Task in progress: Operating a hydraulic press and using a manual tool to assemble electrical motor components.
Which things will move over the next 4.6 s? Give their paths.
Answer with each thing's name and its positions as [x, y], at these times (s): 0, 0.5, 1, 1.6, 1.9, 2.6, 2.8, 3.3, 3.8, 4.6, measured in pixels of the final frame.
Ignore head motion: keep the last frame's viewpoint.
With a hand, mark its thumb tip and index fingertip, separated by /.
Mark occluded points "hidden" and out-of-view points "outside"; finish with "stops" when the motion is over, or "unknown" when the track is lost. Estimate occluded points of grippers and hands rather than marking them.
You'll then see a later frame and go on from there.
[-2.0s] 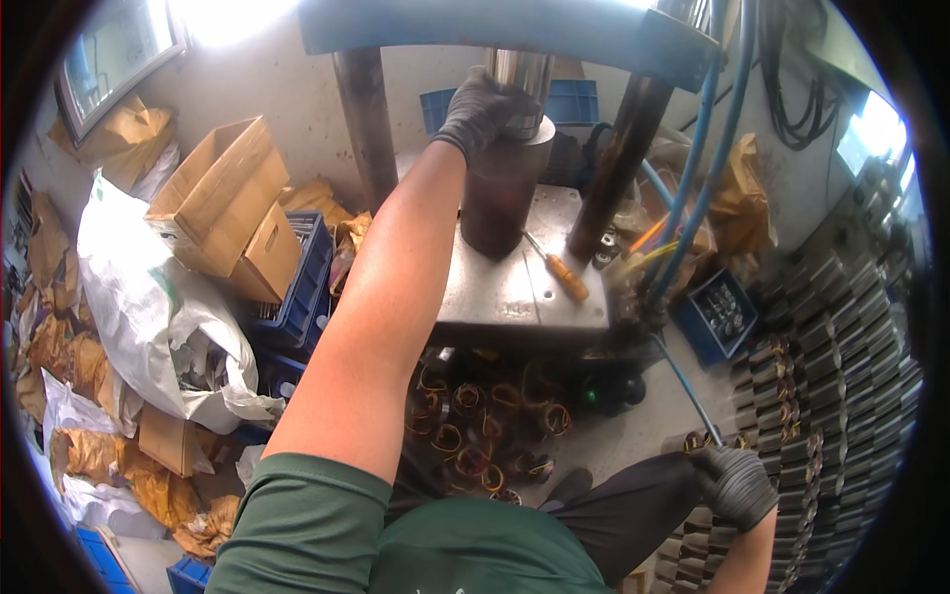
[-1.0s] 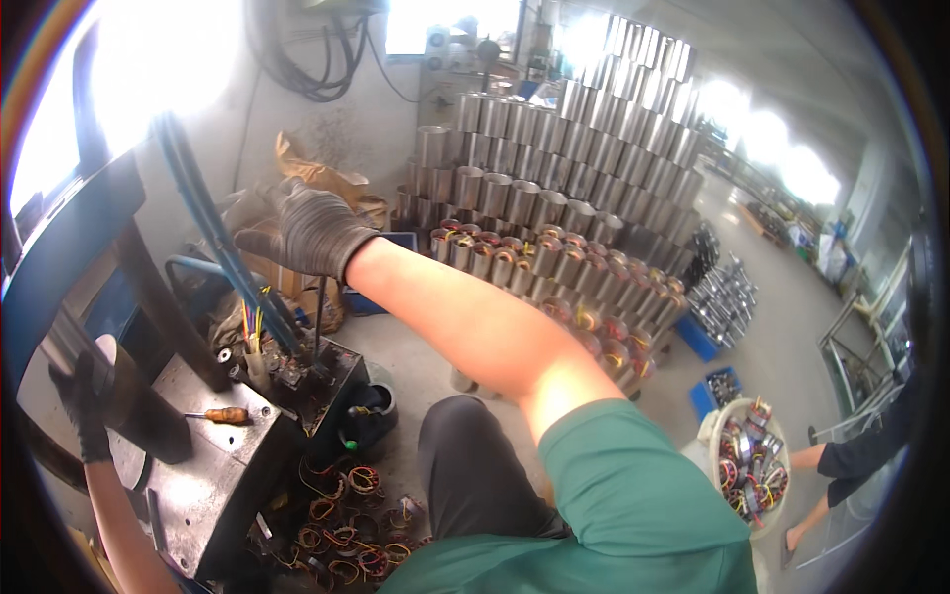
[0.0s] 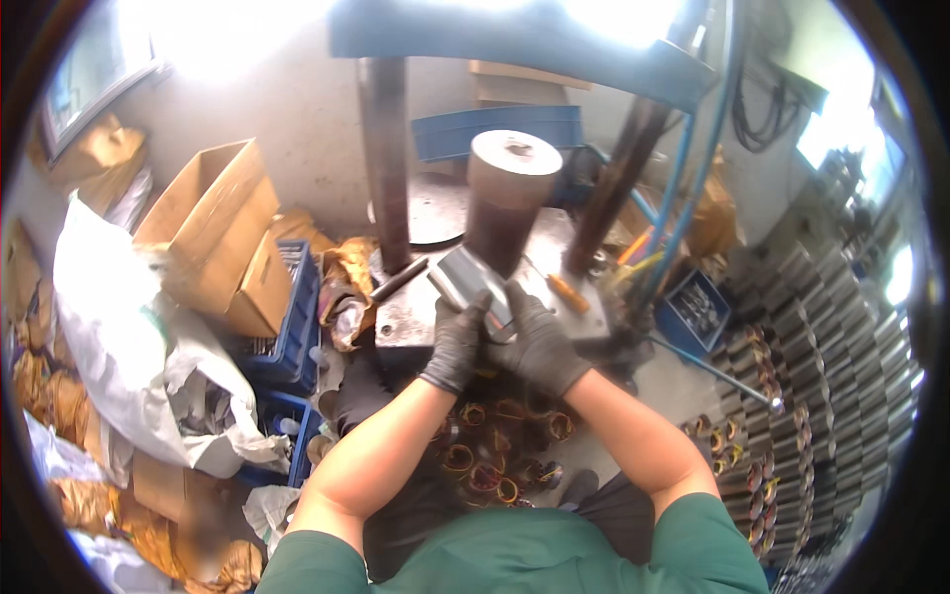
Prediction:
shiny steel motor housing: [469, 288] [471, 295] [479, 298] [498, 305] [560, 380] [695, 419] [723, 439] [718, 440] [718, 440] hidden
dull grey metal spacer tube: hidden hidden [543, 267] [522, 127] stops
left hand: [486, 291]/[476, 281] [466, 267]/[440, 250] [461, 258]/[443, 253] [459, 246]/[462, 247] [572, 366]/[581, 342] [502, 370]/[519, 334] [506, 381]/[528, 365] [477, 305]/[477, 290] [469, 310]/[470, 299] [505, 322]/[504, 313]
right hand: [480, 352]/[507, 287] [500, 337]/[500, 278] [561, 297]/[569, 230] [552, 195]/[564, 176] [564, 353]/[549, 350] [699, 420]/[696, 421] [726, 451]/[723, 453] [726, 442]/[726, 446] [753, 425]/[743, 437] [567, 418]/[566, 406]

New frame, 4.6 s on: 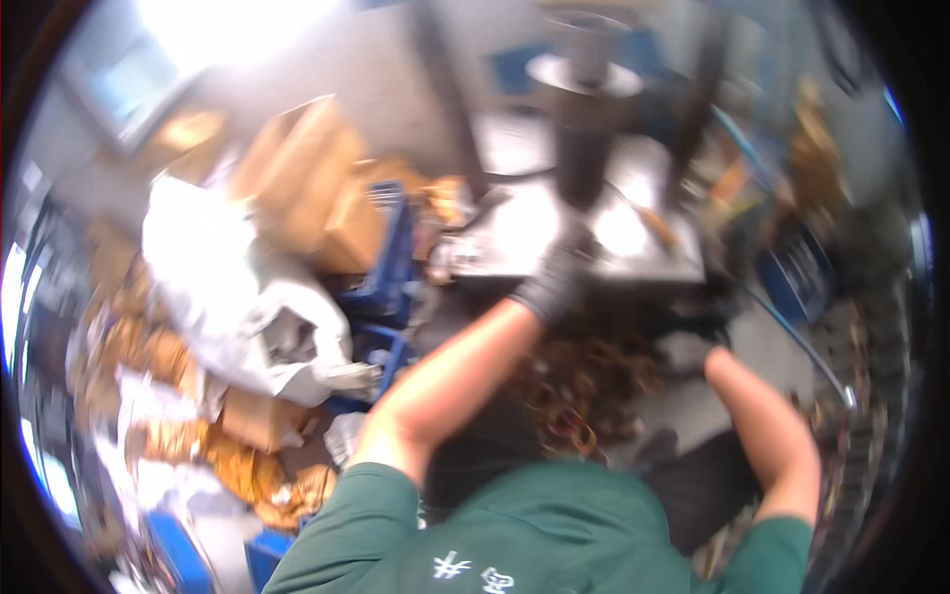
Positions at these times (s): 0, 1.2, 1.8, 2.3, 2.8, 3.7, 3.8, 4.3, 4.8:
left hand: [609, 261]/[609, 251] [656, 269]/[645, 244] [588, 239]/[586, 231] [640, 285]/[635, 254] [649, 289]/[653, 264] [650, 305]/[672, 274] [650, 304]/[676, 284] [661, 298]/[654, 263] [659, 299]/[646, 271]

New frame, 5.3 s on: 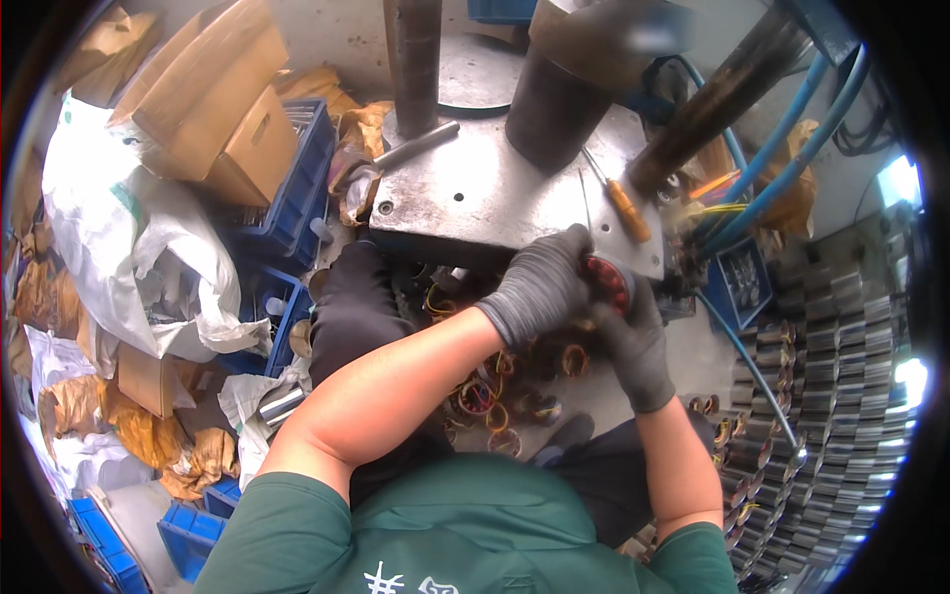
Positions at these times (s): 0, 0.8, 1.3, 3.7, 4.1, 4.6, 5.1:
wound stator with coloured wires: [606, 288] [618, 302] [622, 295] outside outside outside outside
left hand: [599, 288]/[583, 251] [596, 338]/[624, 245] [603, 331]/[627, 240] outside outside outside outside
right hand: [592, 309]/[608, 264] [630, 312]/[620, 262] [679, 295]/[639, 253] [541, 340]/[541, 317] [535, 350]/[528, 325] stops

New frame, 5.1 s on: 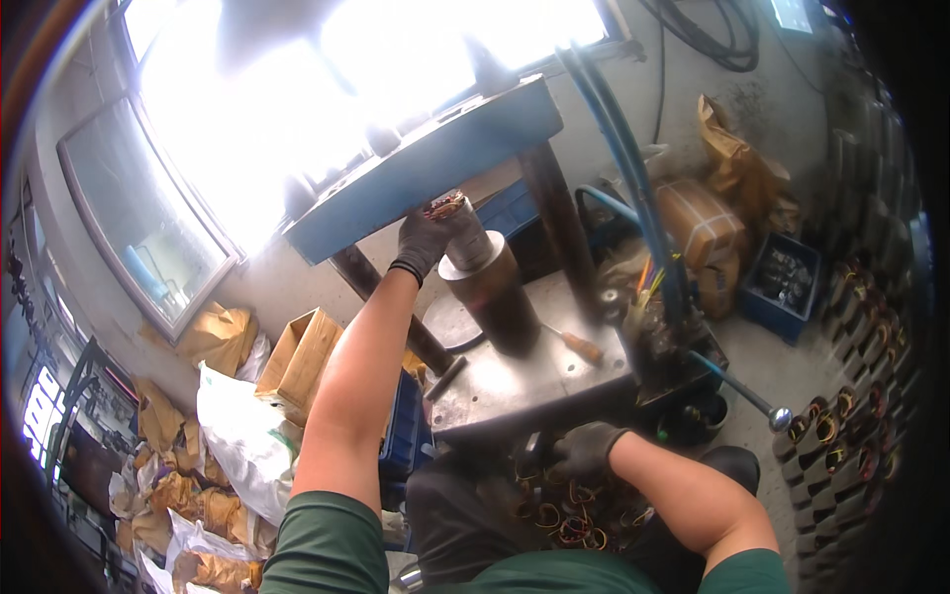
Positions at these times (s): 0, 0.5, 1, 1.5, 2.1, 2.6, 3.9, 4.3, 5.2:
shiny steel motor housing: hidden hidden hidden hidden [366, 477] [379, 376] [405, 192] [422, 173] [426, 180]
blue press lever with ball knob: [739, 386] [739, 386] [739, 386] [739, 386] [712, 315] [707, 326] [704, 326] [707, 329] [714, 335]
left hand: [471, 218]/[440, 201] [419, 317]/[397, 295] [421, 532]/[414, 528] [458, 536]/[438, 528] [365, 488]/[354, 491] [355, 381]/[373, 355] [400, 176]/[395, 175] [427, 160]/[417, 153] [438, 171]/[409, 168]
right hand: [560, 473]/[562, 455] [586, 453]/[581, 437] [714, 401]/[724, 375] [723, 346]/[728, 331] [758, 229]/[758, 221] [750, 248]/[765, 225] [740, 245]/[740, 247] [732, 230]/[738, 217] [731, 263]/[721, 258]

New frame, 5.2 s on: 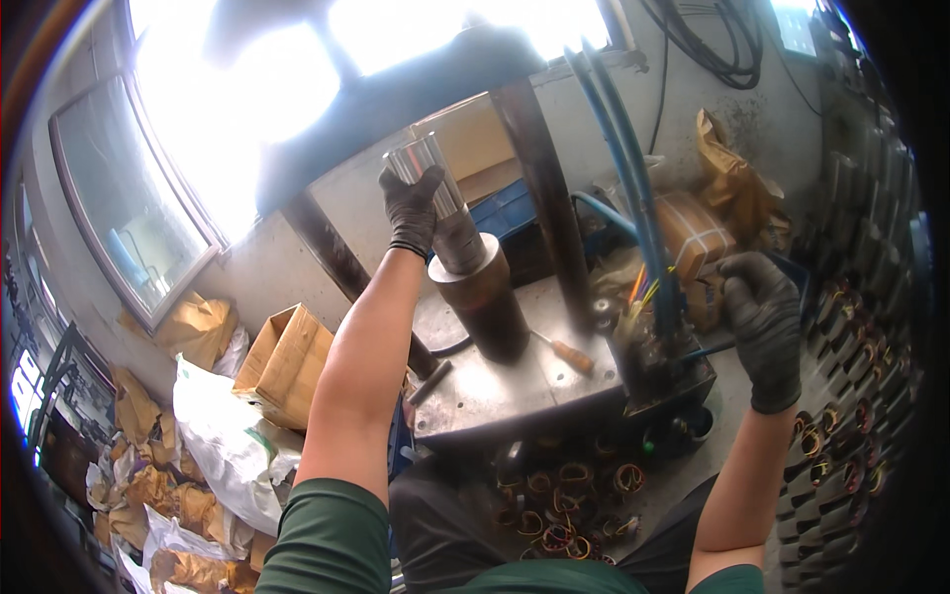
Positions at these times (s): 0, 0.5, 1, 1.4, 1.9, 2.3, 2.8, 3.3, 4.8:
shiny steel motor housing: [423, 177] [433, 179] [449, 170] [445, 168] [447, 173] [444, 176] [447, 170] [446, 172] [438, 174]
blue press lever with ball knob: [710, 350] [710, 364] [700, 387] [694, 387] [694, 387] [694, 387] [694, 387] [694, 387] [708, 417]
left hand: [436, 168]/[406, 163] [465, 207]/[429, 200] [478, 212]/[451, 204] [480, 208]/[462, 198] [475, 216]/[456, 208] [475, 216]/[456, 209] [478, 212]/[459, 205] [484, 218]/[449, 195] [481, 220]/[419, 202]
right hand: [735, 281]/[725, 276] [732, 317]/[730, 296] [703, 399]/[699, 353] [439, 194]/[478, 146] [423, 161]/[448, 135] [425, 166]/[447, 138] [432, 175]/[460, 150] [690, 393]/[694, 359] [721, 493]/[733, 488]

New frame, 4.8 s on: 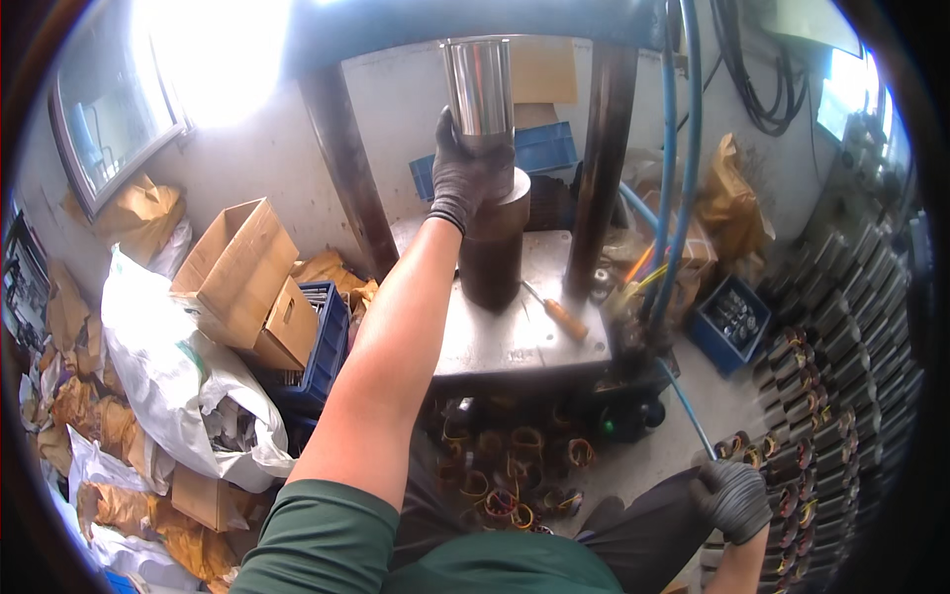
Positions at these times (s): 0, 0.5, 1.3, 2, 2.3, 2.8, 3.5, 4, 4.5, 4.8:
shiny steel motor housing: [479, 89] [479, 91] [487, 92] [478, 96] [482, 103] [484, 112] [493, 127] [490, 136] stops
blue press lever with ball knob: [687, 410] [693, 397] [718, 328] [684, 415] [688, 414] [690, 414] [694, 411] [695, 403] stops
left hand: [512, 151]/[444, 112] [510, 150]/[442, 113] [512, 151]/[460, 110] [515, 155]/[467, 114] [513, 152]/[470, 115] [503, 147]/[472, 127] [508, 147]/[477, 133] [511, 154]/[478, 140] stops
right hand: [697, 483]/[706, 481] [716, 460]/[714, 448] [757, 247]/[766, 230] [694, 489]/[700, 486] [698, 486]/[707, 483] [696, 486]/[706, 485] [707, 484]/[707, 475] [717, 472]/[713, 455] stops

